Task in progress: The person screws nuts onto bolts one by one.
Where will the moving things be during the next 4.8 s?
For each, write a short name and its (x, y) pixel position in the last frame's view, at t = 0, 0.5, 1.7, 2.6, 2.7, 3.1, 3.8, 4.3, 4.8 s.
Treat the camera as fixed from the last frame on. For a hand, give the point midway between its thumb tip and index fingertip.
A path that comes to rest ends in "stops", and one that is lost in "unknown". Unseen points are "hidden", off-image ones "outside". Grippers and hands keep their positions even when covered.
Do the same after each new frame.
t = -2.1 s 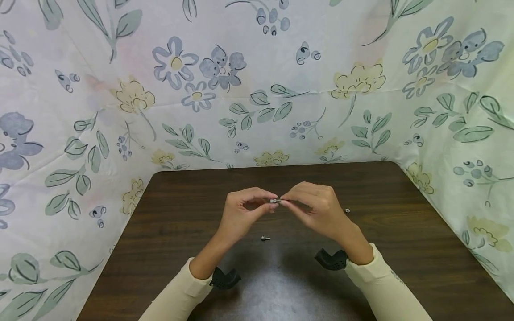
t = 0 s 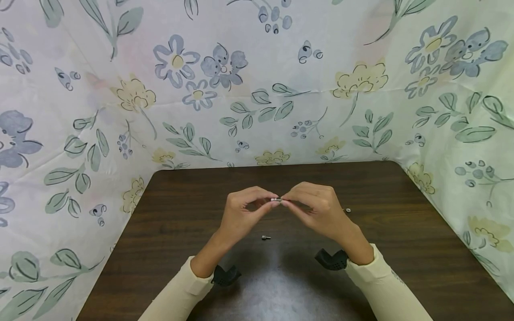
silver bolt: (276, 200) (277, 200) (273, 193) (269, 219) stops
silver hex nut: (275, 200) (275, 200) (271, 193) (268, 219) stops
left hand: (277, 203) (276, 200) (269, 195) (268, 220) (268, 222) (266, 223) (277, 213) (308, 207) (327, 209)
right hand: (281, 204) (281, 203) (276, 196) (272, 222) (271, 224) (271, 224) (291, 211) (331, 203) (355, 209)

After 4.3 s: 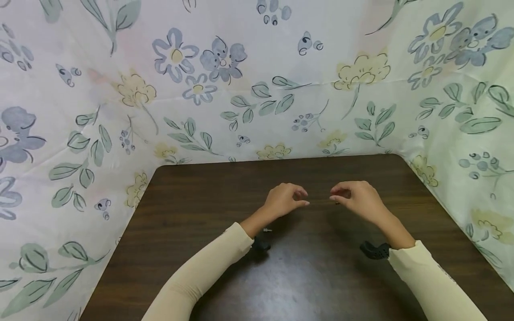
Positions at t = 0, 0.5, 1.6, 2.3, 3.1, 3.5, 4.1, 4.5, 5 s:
silver bolt: (340, 202) (340, 202) (341, 203) (339, 207) (333, 210) (305, 198) (289, 189) (287, 185) (284, 183)
silver hex nut: (349, 204) (349, 204) (349, 204) (349, 205) (351, 207) (346, 200) (320, 188) (303, 187) (289, 183)
left hand: (308, 201) (328, 203) (340, 204) (338, 206) (332, 209) (304, 197) (287, 189) (283, 184) (280, 182)
right hand: (332, 197) (356, 203) (350, 204) (350, 206) (353, 208) (346, 202) (321, 191) (301, 190) (288, 185)

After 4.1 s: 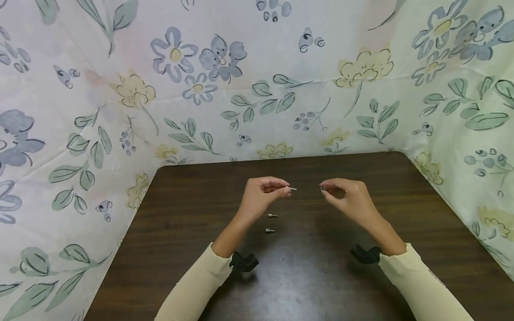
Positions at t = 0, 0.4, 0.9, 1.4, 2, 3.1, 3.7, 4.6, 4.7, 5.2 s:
silver bolt: (292, 189) (289, 185) (286, 183) (286, 182) (282, 181) (284, 183) stops
silver hex nut: (323, 187) (306, 187) (291, 183) (291, 182) (289, 181) (289, 183) stops
left hand: (290, 189) (285, 184) (282, 183) (281, 182) (278, 180) (282, 184) stops
right hand: (323, 191) (304, 190) (290, 185) (288, 184) (286, 183) (290, 186) (294, 179) (290, 188) stops

